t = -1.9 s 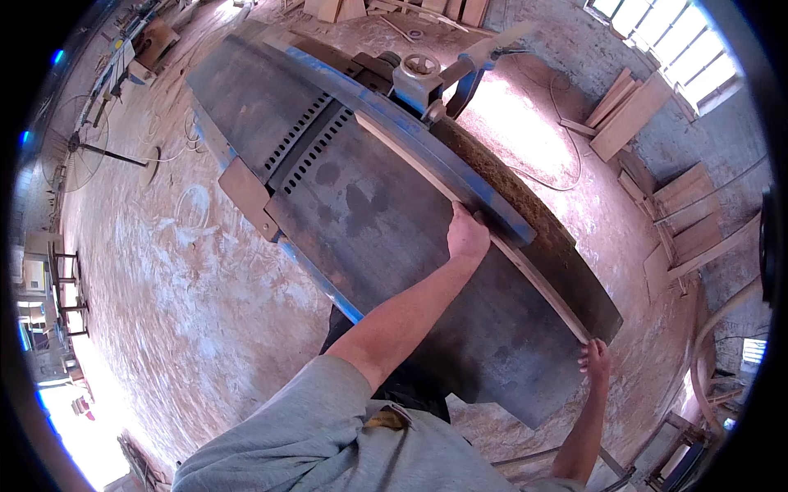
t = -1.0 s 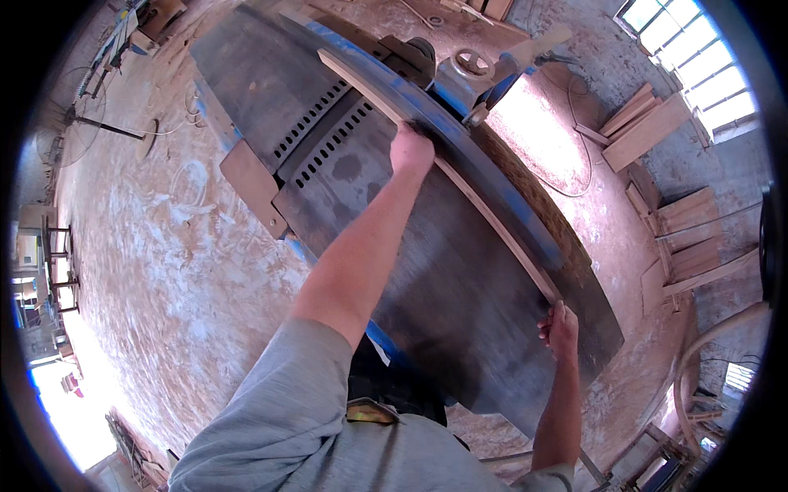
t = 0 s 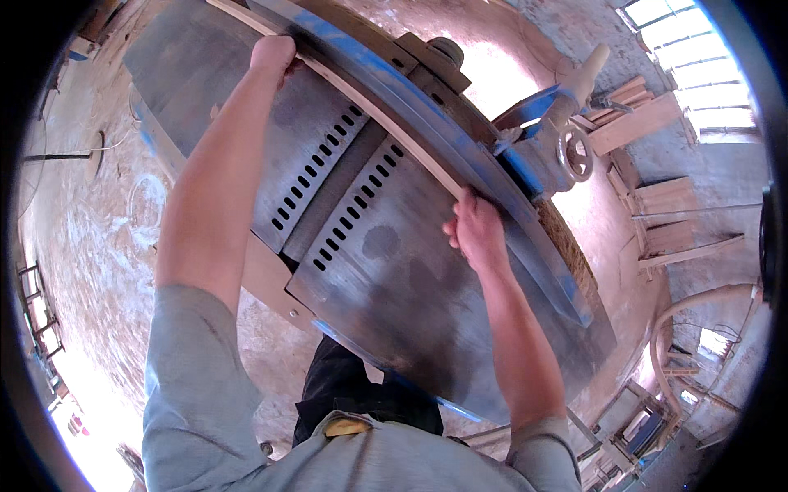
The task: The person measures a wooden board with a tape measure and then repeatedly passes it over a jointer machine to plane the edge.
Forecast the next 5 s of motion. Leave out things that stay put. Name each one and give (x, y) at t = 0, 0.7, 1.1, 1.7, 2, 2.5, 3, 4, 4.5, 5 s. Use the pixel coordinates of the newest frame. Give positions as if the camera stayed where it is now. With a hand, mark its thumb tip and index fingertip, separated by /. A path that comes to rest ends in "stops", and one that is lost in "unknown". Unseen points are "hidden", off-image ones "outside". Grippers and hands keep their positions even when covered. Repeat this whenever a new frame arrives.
narrow wooden board: (323, 71) (248, 28) (333, 129) (509, 272) (517, 267) (507, 253) (481, 218) (401, 140) (350, 95) (305, 60)
left hand: (289, 45)/(298, 50) (309, 59)/(313, 73) (332, 141)/(351, 142) (517, 279)/(503, 272) (522, 263)/(507, 251) (500, 235)/(480, 219) (451, 185)/(440, 176) (346, 86)/(351, 95) (294, 50)/(301, 61) (256, 22)/(261, 32)
right hand: (461, 188)/(455, 209) (341, 97)/(340, 121) (461, 275)/(459, 264) (585, 372)/(575, 375) (593, 353)/(582, 360) (585, 344)/(576, 357) (573, 326)/(564, 340) (532, 273)/(519, 286) (505, 229)/(493, 250) (444, 165)/(438, 190)

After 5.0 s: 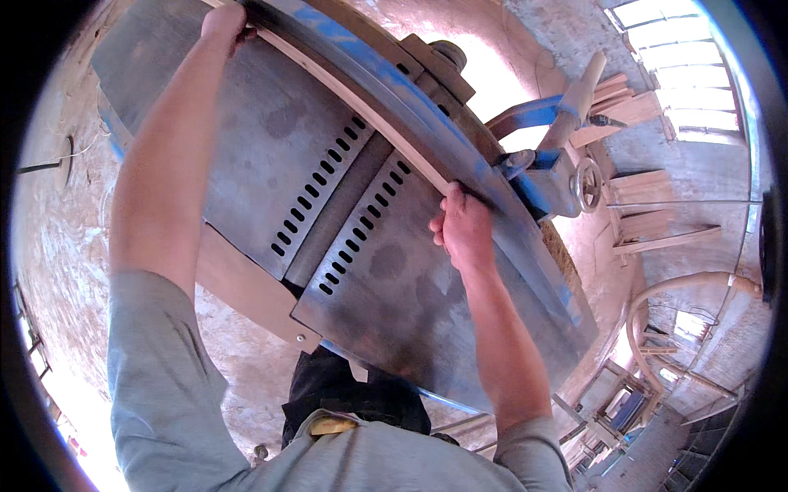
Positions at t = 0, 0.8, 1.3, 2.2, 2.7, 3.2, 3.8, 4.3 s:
narrow wooden board: (302, 59) (229, 12) (186, 177) outside outside outside outside outside
left hand: (242, 12)/(247, 23) (305, 54)/(309, 67) (230, 271)/(250, 261) outside outside outside (499, 491)/(507, 486) (494, 490)/(503, 484)
right hand: (453, 182)/(444, 206) (336, 92)/(335, 123) (430, 344)/(429, 362) outside outside outside outside outside

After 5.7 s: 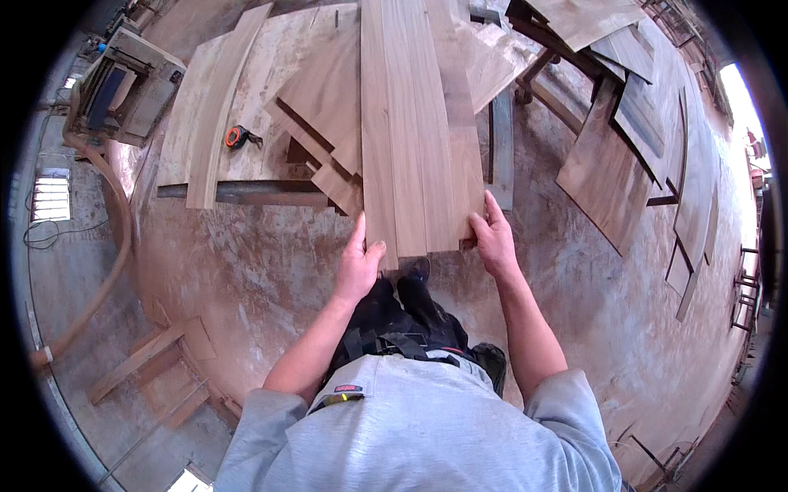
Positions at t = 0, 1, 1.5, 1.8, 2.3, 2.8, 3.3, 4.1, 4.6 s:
narrow wooden board: (377, 123) (383, 95) (383, 95) (383, 95) (383, 95) hidden hidden hidden hidden
wide wooden board: (222, 98) (222, 98) (230, 107) (206, 111) (236, 95) (562, 299) (586, 450) outside outside
left hand: (380, 245)/(365, 213) (263, 181)/(260, 167) (204, 184)/(202, 194) (182, 171)/(192, 174) (238, 211)/(242, 201) (551, 271)/(539, 222) (587, 427)/(591, 425) outside outside
right hand: (474, 215)/(485, 190) (519, 222)/(530, 214) (327, 216)/(335, 205) (253, 177)/(266, 173) (261, 181)/(267, 184) (500, 413)/(509, 417) (462, 488)/outside (357, 479)/(355, 485) (338, 482)/(331, 481)

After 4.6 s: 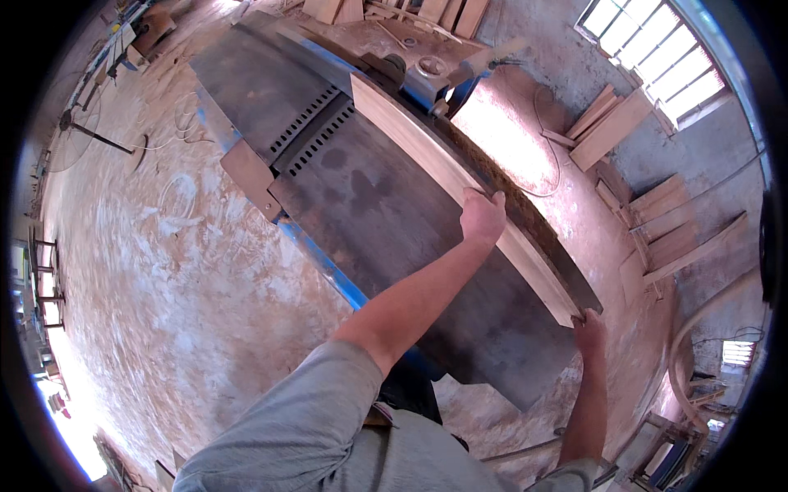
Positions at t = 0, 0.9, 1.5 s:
wide wooden board: (468, 193) (448, 170) (415, 138)
left hand: (500, 193)/(477, 196) (458, 155)/(445, 168) (420, 121)/(411, 136)
right hand: (574, 318)/(583, 318) (552, 286)/(564, 286) (526, 252)/(538, 246)

